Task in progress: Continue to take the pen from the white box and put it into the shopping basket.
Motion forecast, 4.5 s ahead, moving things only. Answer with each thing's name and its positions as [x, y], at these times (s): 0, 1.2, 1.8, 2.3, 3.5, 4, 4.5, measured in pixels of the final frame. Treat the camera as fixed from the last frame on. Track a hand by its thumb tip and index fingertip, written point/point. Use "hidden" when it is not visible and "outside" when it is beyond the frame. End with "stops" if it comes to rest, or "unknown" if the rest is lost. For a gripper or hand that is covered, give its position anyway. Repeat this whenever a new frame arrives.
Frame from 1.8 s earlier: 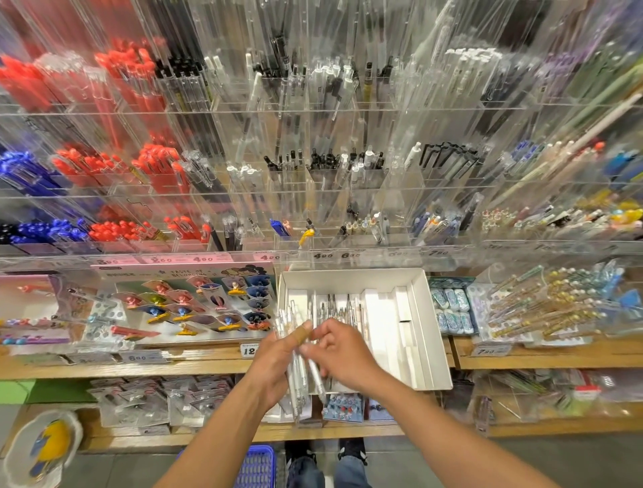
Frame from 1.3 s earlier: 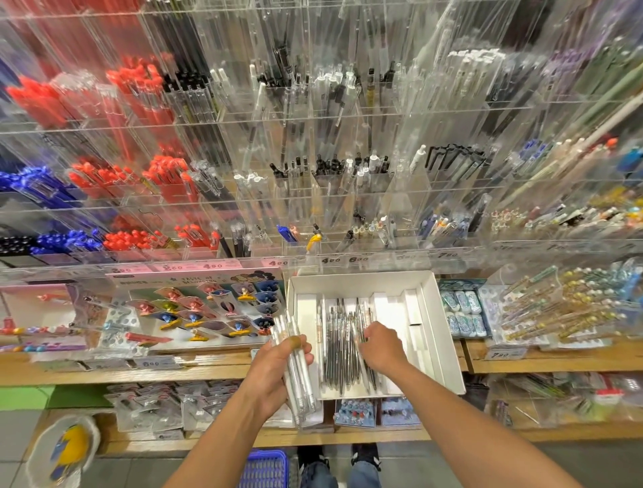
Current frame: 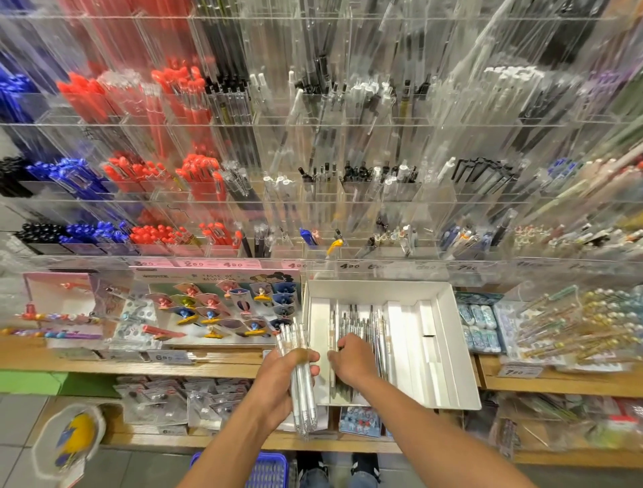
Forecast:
bunch of white pens: [300, 377] [289, 385] [287, 394] [302, 381] [319, 376] stops
left hand: [314, 360]/[316, 357] [305, 364]/[304, 354] [305, 377]/[305, 371] [314, 345]/[323, 351] [340, 361]/[328, 350] stops
right hand: [332, 350]/[338, 348] [335, 331]/[332, 332] [334, 322]/[341, 330] [316, 345]/[317, 349] [375, 346]/[381, 344] [390, 351]/[382, 352] [375, 349]/[375, 353]

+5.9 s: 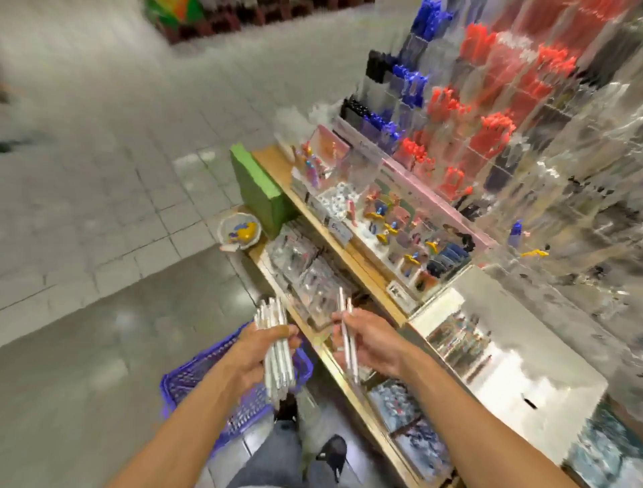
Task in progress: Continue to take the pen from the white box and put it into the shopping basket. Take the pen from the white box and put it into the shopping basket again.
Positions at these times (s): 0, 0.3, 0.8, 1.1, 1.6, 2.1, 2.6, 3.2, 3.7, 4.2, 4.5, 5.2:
bunch of white pens: [275, 349] [184, 406] [168, 439] [214, 421] [220, 398] [225, 397] [226, 405] [226, 405] [226, 405] hidden hidden hidden
few white pens: [348, 335] [253, 359] [197, 395] [217, 394] [220, 384] [227, 388] [226, 390] [226, 390] hidden hidden hidden hidden
left hand: [296, 336]/[295, 332] [189, 384]/[189, 378] [157, 420]/[155, 410] [204, 402]/[199, 401] [213, 397]/[204, 398] [218, 394]/[199, 395] [207, 400]/[200, 398] [163, 387]/[172, 390] [232, 297]/[244, 298] [444, 293]/[457, 308] [464, 298]/[474, 313] [452, 299]/[459, 309]
right hand: [340, 315]/[330, 320] [240, 345]/[239, 345] [196, 395]/[190, 391] [215, 398]/[214, 396] [226, 393]/[219, 388] [234, 389]/[230, 382] [233, 388]/[233, 381] [214, 355]/[210, 359] [307, 298]/[292, 302] [517, 364]/[490, 356] [517, 371]/[505, 363] [455, 334]/[462, 321]

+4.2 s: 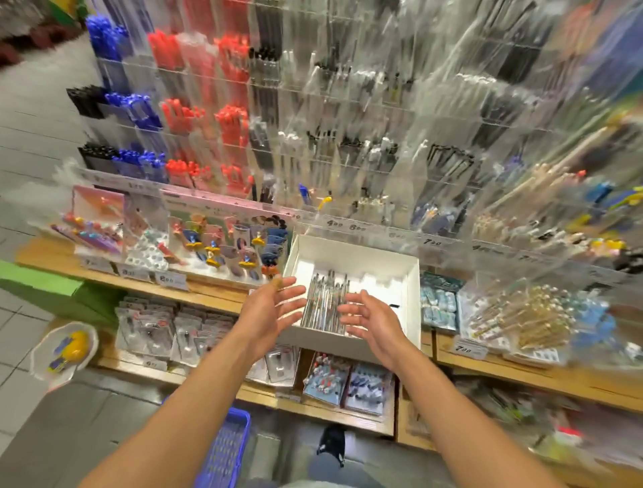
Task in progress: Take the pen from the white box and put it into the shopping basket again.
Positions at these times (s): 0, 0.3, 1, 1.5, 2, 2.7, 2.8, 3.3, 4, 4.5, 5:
bunch of dark gray pens: [325, 303] [325, 303] [325, 303] [325, 303] [297, 286] [290, 291] [293, 291] [295, 292] [293, 296] [301, 298] [292, 301]
left hand: [279, 278]/[298, 283] [301, 270]/[316, 275] [299, 274]/[309, 277] [308, 261]/[319, 262] [303, 259]/[315, 266] [297, 266]/[306, 270] [302, 264]/[307, 269] [302, 263]/[307, 273] [301, 268]/[303, 272] [322, 268]/[312, 274] [302, 275]/[305, 278]
right hand: [361, 293]/[342, 301] [368, 295]/[359, 295] [325, 296]/[326, 281] [326, 261]/[326, 256] [340, 274]/[342, 272] [332, 305]/[337, 311] [329, 291]/[334, 299] [310, 286]/[312, 292] [324, 309]/[328, 318] [303, 300]/[307, 298] [348, 318]/[347, 318]

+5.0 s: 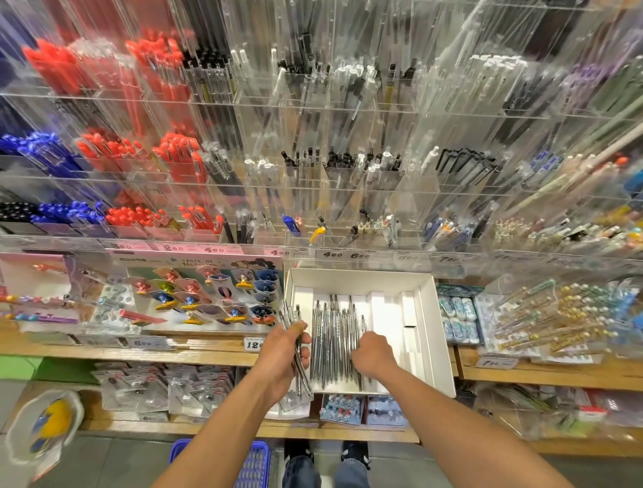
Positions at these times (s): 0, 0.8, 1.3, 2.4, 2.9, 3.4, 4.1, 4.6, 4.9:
left hand: [303, 325]/[306, 325] [309, 327]/[308, 329] [305, 322]/[301, 324] [321, 324]/[299, 323] [306, 332]/[305, 331] [313, 330]/[308, 329] [317, 333]/[299, 326] [311, 339]/[304, 330] [314, 341]/[308, 331]
right hand: [361, 354]/[361, 357] [341, 342]/[346, 347] [317, 345]/[319, 351] [296, 347]/[310, 342] [359, 356]/[360, 351] [352, 346]/[358, 350] [334, 343]/[344, 358] [342, 359]/[343, 359] [349, 353]/[353, 356]

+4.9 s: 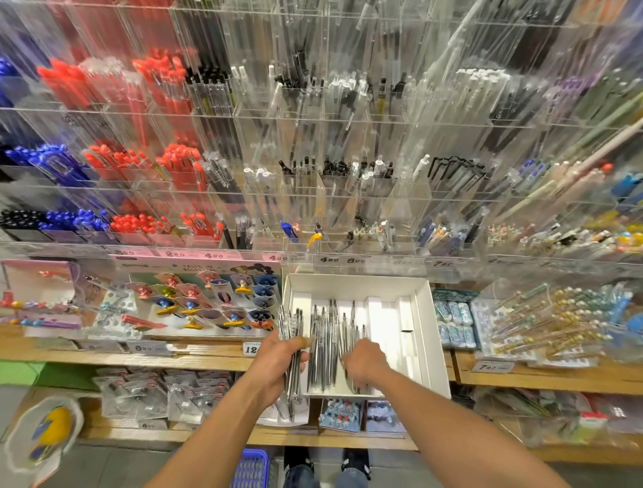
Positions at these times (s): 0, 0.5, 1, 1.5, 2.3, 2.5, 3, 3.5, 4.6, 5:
bunch of dark gray pens: [291, 357] [310, 357] [293, 356] [291, 358] [294, 360] [294, 358] [296, 357] [297, 360] [285, 366] [282, 364]
left hand: [311, 345]/[305, 335] [335, 333]/[312, 329] [310, 334]/[306, 329] [307, 337]/[306, 334] [318, 334]/[312, 336] [315, 334]/[315, 335] [312, 336]/[307, 334] [315, 340]/[309, 337] [302, 348]/[295, 344] [300, 344]/[293, 340]
right hand: [347, 358]/[351, 361] [309, 367]/[317, 359] [338, 347]/[337, 357] [328, 354]/[331, 357] [301, 354]/[309, 349] [334, 339]/[335, 339] [345, 358]/[340, 349] [334, 346]/[334, 350] [362, 344]/[358, 326] [353, 325]/[352, 329]

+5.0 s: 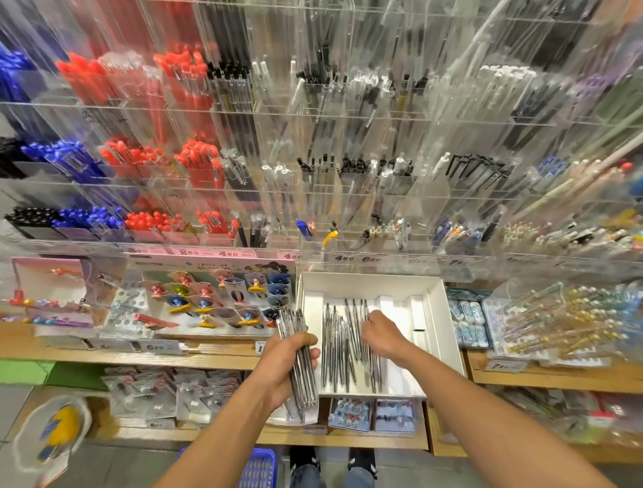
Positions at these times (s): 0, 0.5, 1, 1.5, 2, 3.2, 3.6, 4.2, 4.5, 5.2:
bunch of dark gray pens: [298, 362] [268, 400] outside outside outside [227, 480] [225, 487] [225, 487] [225, 487] hidden
dark gray pen: [369, 342] [332, 352] outside outside outside [226, 469] [221, 479] hidden hidden hidden
left hand: [317, 343]/[307, 339] [280, 371]/[288, 368] outside outside outside outside outside outside outside [275, 334]/[287, 331]
right hand: [366, 324]/[365, 328] [324, 344]/[319, 342] outside outside outside [237, 470]/[230, 459] [219, 476]/[221, 470] [122, 487]/outside [115, 423]/[109, 443] [366, 336]/[350, 344]

